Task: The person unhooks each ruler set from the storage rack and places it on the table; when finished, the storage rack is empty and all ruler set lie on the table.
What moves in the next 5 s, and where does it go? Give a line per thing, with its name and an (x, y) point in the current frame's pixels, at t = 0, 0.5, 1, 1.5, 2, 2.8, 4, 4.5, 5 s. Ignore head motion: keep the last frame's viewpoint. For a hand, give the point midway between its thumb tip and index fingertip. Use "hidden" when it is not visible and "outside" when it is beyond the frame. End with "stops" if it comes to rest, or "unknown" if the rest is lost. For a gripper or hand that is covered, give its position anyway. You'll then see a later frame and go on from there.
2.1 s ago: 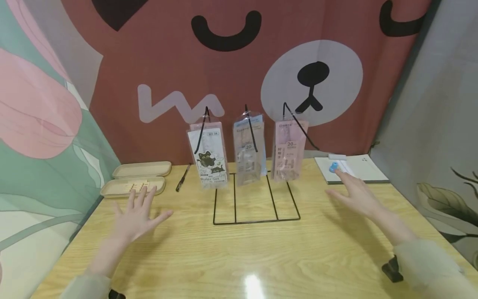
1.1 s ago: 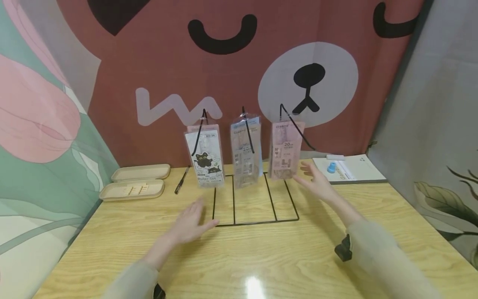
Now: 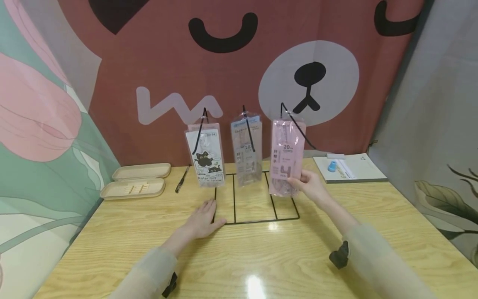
pink ruler set packet: (287, 158) (298, 179) (321, 204) (338, 207) (326, 213) (321, 223) stops
grey-lilac ruler set packet: hidden (282, 149) (282, 149) (282, 149) (282, 149) (282, 149) (286, 158) (299, 176) (322, 195)
right hand: (290, 177) (303, 200) (327, 229) (350, 216) (338, 221) (318, 176) (288, 174) (302, 197) (327, 218)

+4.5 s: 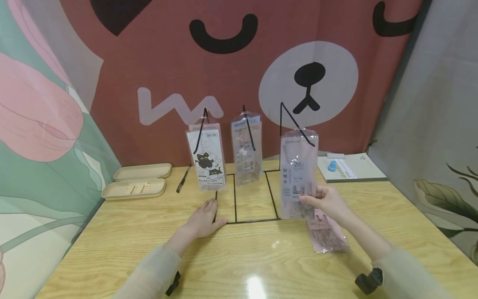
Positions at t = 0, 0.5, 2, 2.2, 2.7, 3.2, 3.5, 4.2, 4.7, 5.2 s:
grey-lilac ruler set packet: (299, 174) (322, 194) (353, 215) stops
grey-lilac ruler set packet: (247, 153) (247, 153) (247, 153) (247, 153) (247, 153) (247, 153) (247, 154) (250, 167) (256, 193) (280, 205)
right hand: (302, 196) (327, 216) (356, 193) (335, 187) (287, 179) (263, 169) (257, 168) (256, 185) (265, 214) (290, 224)

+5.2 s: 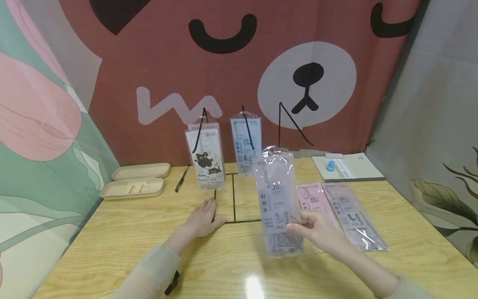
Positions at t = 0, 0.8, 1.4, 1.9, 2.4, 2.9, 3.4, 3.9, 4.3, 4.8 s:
grey-lilac ruler set packet: (279, 204) (384, 198) (385, 205) (385, 212) stops
right hand: (288, 224) (397, 204) unknown

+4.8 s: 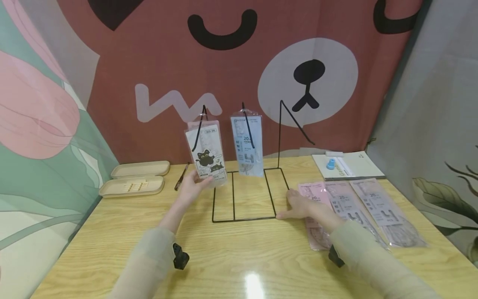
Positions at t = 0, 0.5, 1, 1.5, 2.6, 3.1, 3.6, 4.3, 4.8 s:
white ruler set packet with black cats: (206, 155) (203, 170) (194, 193) (174, 198) (188, 230) stops
pink ruler set packet: (195, 125) (195, 125) (195, 125) (195, 125) (195, 125) (195, 125) (209, 151) (205, 170) (197, 190)
left hand: (210, 175) (207, 190) (196, 209) (173, 214) (188, 183) (201, 164) (212, 167) (210, 194) (202, 213)

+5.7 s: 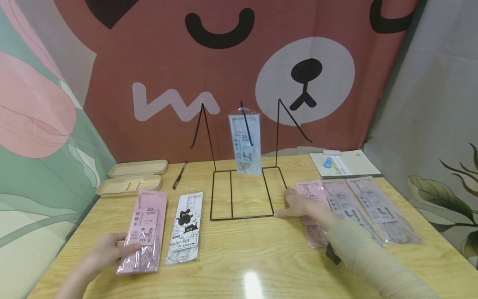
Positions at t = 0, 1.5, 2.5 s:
pink ruler set packet: (145, 231) (154, 232) (154, 232)
left hand: (141, 243) (232, 161) unknown

